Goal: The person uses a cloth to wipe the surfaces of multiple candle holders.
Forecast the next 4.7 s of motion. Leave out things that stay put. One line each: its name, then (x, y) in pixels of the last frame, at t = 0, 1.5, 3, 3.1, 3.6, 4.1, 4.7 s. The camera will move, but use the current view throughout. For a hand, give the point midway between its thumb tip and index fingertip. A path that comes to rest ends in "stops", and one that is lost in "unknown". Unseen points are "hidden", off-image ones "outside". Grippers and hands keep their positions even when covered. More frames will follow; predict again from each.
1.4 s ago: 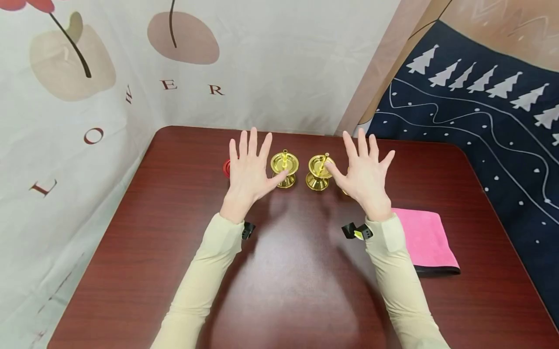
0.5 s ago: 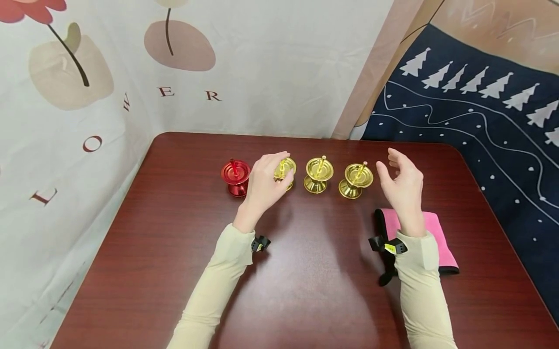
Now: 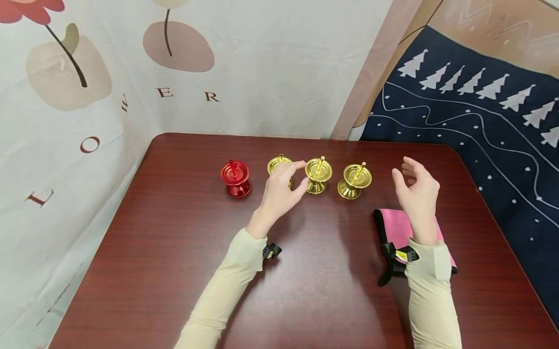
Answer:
left hand: (299, 172) (342, 196) (345, 187) stops
right hand: (393, 163) (428, 204) (424, 223) (424, 223) (425, 218) stops

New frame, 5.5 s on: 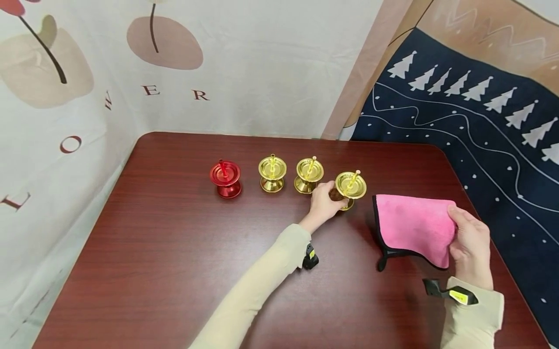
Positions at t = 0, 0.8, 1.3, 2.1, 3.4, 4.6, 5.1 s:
gold candle holder: (348, 190) (339, 190) (335, 188) (332, 188) (313, 183) (305, 180) (306, 179)
pink cloth with black edge: (414, 228) (409, 216) (404, 210) (370, 200) (341, 183) (336, 184) (341, 176)
left hand: (336, 196) (328, 198) (324, 196) (320, 197) (299, 190) (289, 184) (290, 184)
right hand: (441, 206) (441, 196) (435, 190) (389, 188) (333, 176) (324, 176) (340, 170)

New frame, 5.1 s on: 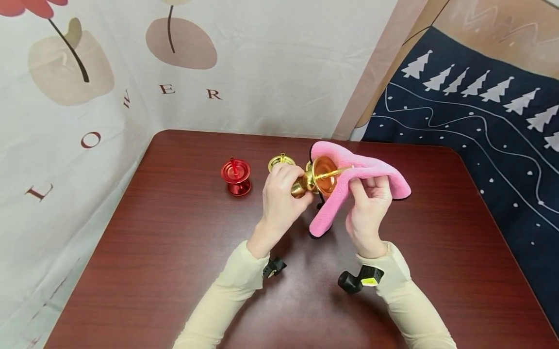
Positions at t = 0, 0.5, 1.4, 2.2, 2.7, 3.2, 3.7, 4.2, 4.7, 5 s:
gold candle holder: (315, 178) (309, 172) (306, 170) (301, 165) (307, 173) (308, 173) (308, 174) (310, 174) (320, 191) (324, 195)
pink cloth with black edge: (351, 176) (345, 179) (344, 182) (322, 177) (342, 168) (338, 181) (328, 208) (328, 202) (341, 171) (337, 167)
left hand: (299, 183) (296, 179) (295, 176) (293, 170) (293, 177) (293, 175) (288, 176) (293, 177) (307, 200) (311, 204)
right hand: (350, 170) (338, 175) (326, 183) (315, 183) (335, 168) (331, 178) (326, 185) (325, 190) (339, 183) (341, 184)

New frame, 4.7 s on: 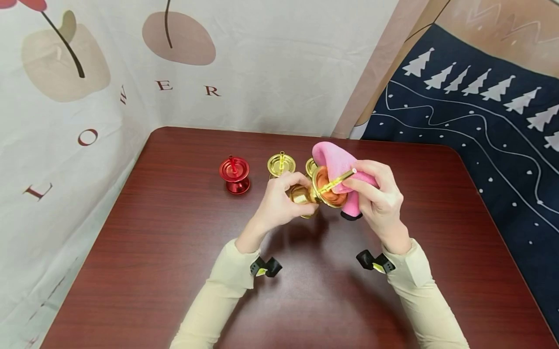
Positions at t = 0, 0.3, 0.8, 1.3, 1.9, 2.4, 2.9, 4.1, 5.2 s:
gold candle holder: (321, 191) (325, 195) (317, 177) (312, 175) (310, 173) (318, 172) (326, 172) (323, 160) (327, 162)
pink cloth with black edge: (342, 171) (339, 167) (344, 199) (330, 209) (330, 203) (322, 219) (331, 220) (325, 200) (320, 214)
left hand: (307, 200) (311, 204) (304, 183) (296, 176) (297, 181) (307, 183) (311, 189) (298, 180) (299, 178)
right hand: (341, 183) (342, 184) (341, 183) (329, 182) (338, 172) (324, 182) (330, 177) (323, 190) (325, 181)

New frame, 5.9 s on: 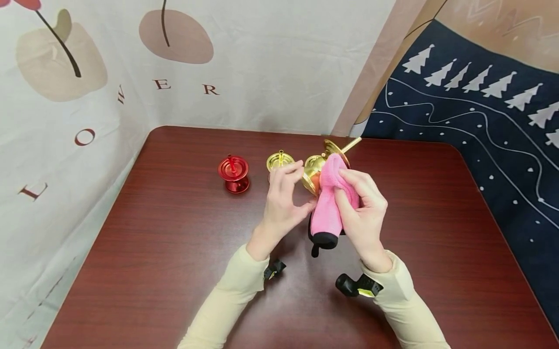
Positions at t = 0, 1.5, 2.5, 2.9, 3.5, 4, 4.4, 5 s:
gold candle holder: (323, 164) (318, 161) (320, 161) (318, 160) (313, 156) (323, 163) (316, 157) (317, 159)
pink cloth with black edge: (330, 202) (324, 211) (317, 218) (318, 218) (323, 216) (321, 209) stops
left hand: (302, 183) (295, 179) (295, 179) (295, 177) (292, 176) (299, 181) stops
right hand: (330, 179) (320, 188) (319, 179) (315, 179) (322, 178) (323, 171) (324, 175) (325, 177)

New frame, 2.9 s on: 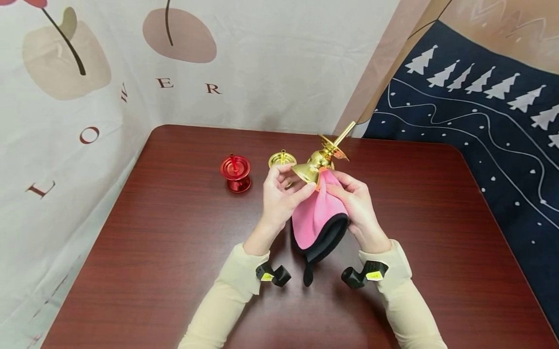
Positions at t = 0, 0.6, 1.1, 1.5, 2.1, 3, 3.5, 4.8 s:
gold candle holder: (321, 160) (315, 156) (326, 162) (319, 157) (319, 158) (319, 168) (315, 171) (334, 157)
pink cloth with black edge: (320, 217) (325, 216) (323, 209) (326, 206) (325, 208) (327, 209) (328, 217) (358, 230)
left hand: (298, 177) (294, 175) (301, 181) (298, 177) (298, 179) (302, 180) (304, 180) (327, 164)
right hand: (317, 178) (324, 178) (326, 170) (327, 175) (327, 177) (325, 181) (323, 187) (360, 203)

